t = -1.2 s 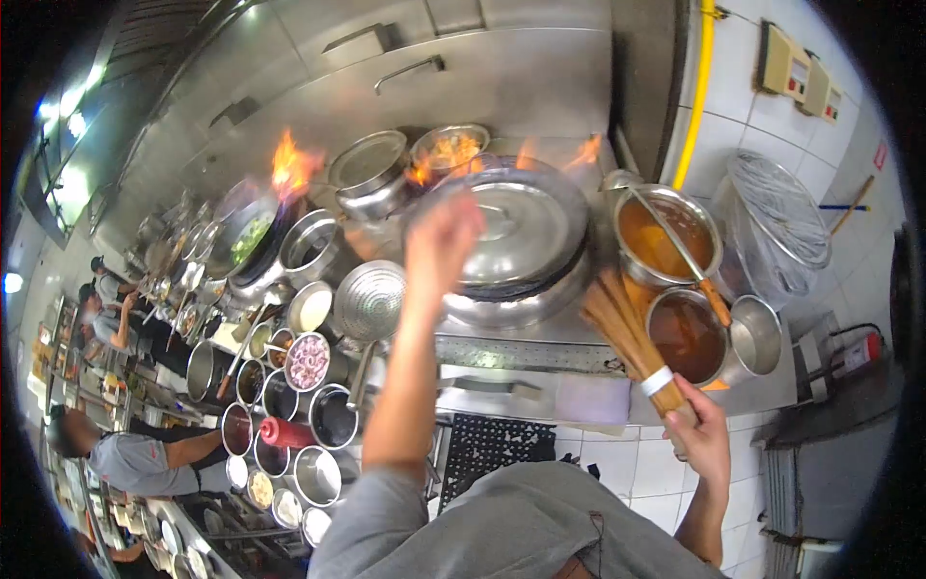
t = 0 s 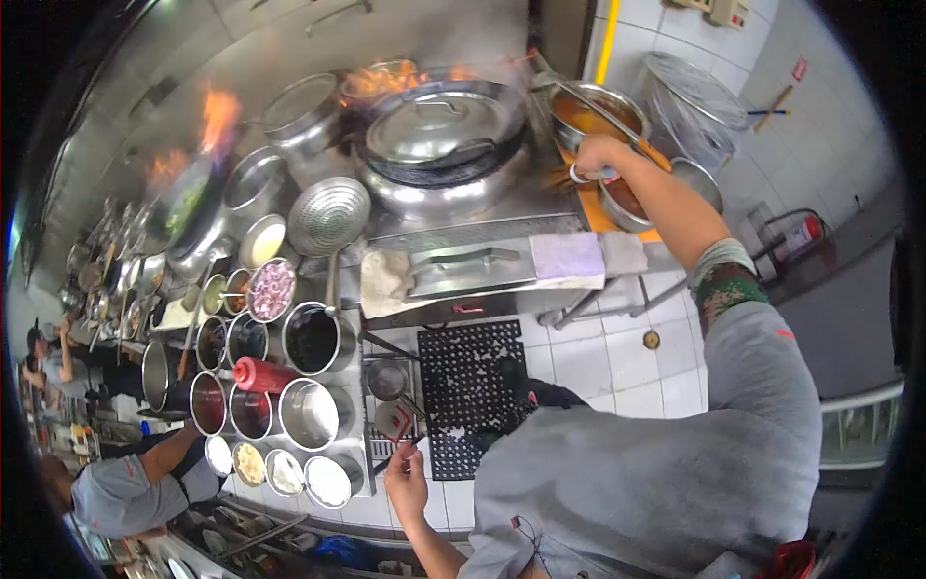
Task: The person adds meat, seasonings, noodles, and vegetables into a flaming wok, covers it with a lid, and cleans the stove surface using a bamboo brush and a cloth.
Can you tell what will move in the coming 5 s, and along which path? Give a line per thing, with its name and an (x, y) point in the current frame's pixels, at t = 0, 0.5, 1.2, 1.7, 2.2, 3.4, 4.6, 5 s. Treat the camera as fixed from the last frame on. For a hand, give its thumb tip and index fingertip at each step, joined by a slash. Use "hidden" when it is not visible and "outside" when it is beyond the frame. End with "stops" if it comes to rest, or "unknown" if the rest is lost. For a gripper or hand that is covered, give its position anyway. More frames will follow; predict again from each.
bamboo wok brush: (579, 175) (557, 196) (554, 210) stops
long metal ladle with wooden handle: (598, 110) (598, 110) (561, 79) (323, 73) (310, 93) (393, 49) (604, 114) (604, 114)
left hand: (417, 455)/(411, 445) (458, 491)/(452, 489) (433, 413)/(435, 412) (452, 471)/(446, 467) (465, 477)/(468, 478) (436, 467)/(436, 466) (460, 468)/(463, 467) (512, 525)/(512, 525)
right hand: (589, 179)/(593, 179) (568, 207)/(573, 201) (609, 122)/(604, 122) (344, 94)/(342, 94) (319, 81)/(324, 81) (406, 29)/(410, 31) (635, 161)/(624, 137) (542, 388)/(523, 375)

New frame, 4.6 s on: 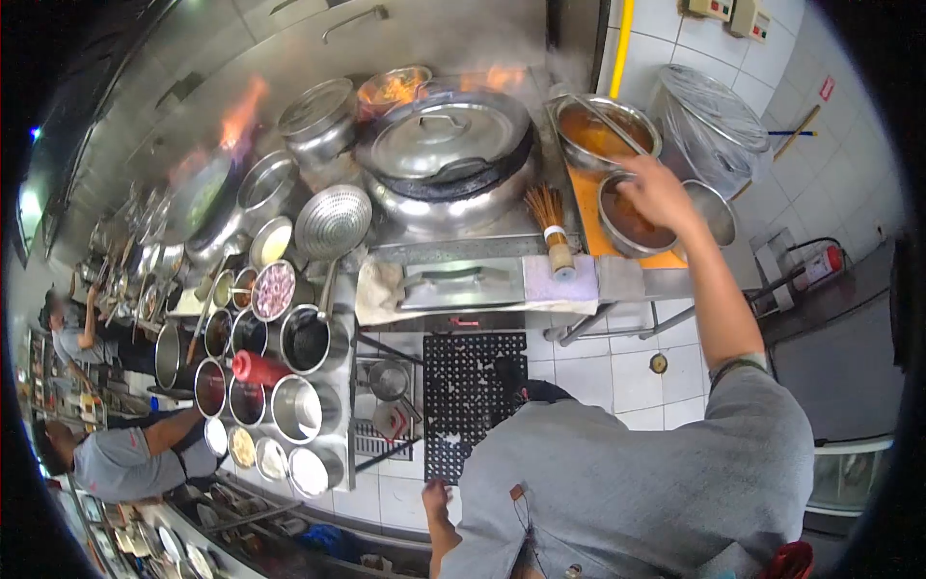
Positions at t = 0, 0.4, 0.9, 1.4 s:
left hand: (440, 476)/(443, 475) (487, 537)/(488, 537) (469, 516)/(472, 513) (458, 489)/(466, 493)
right hand: (628, 186)/(617, 159) (511, 413)/(496, 397) (577, 404)/(582, 406) (569, 406)/(568, 408)

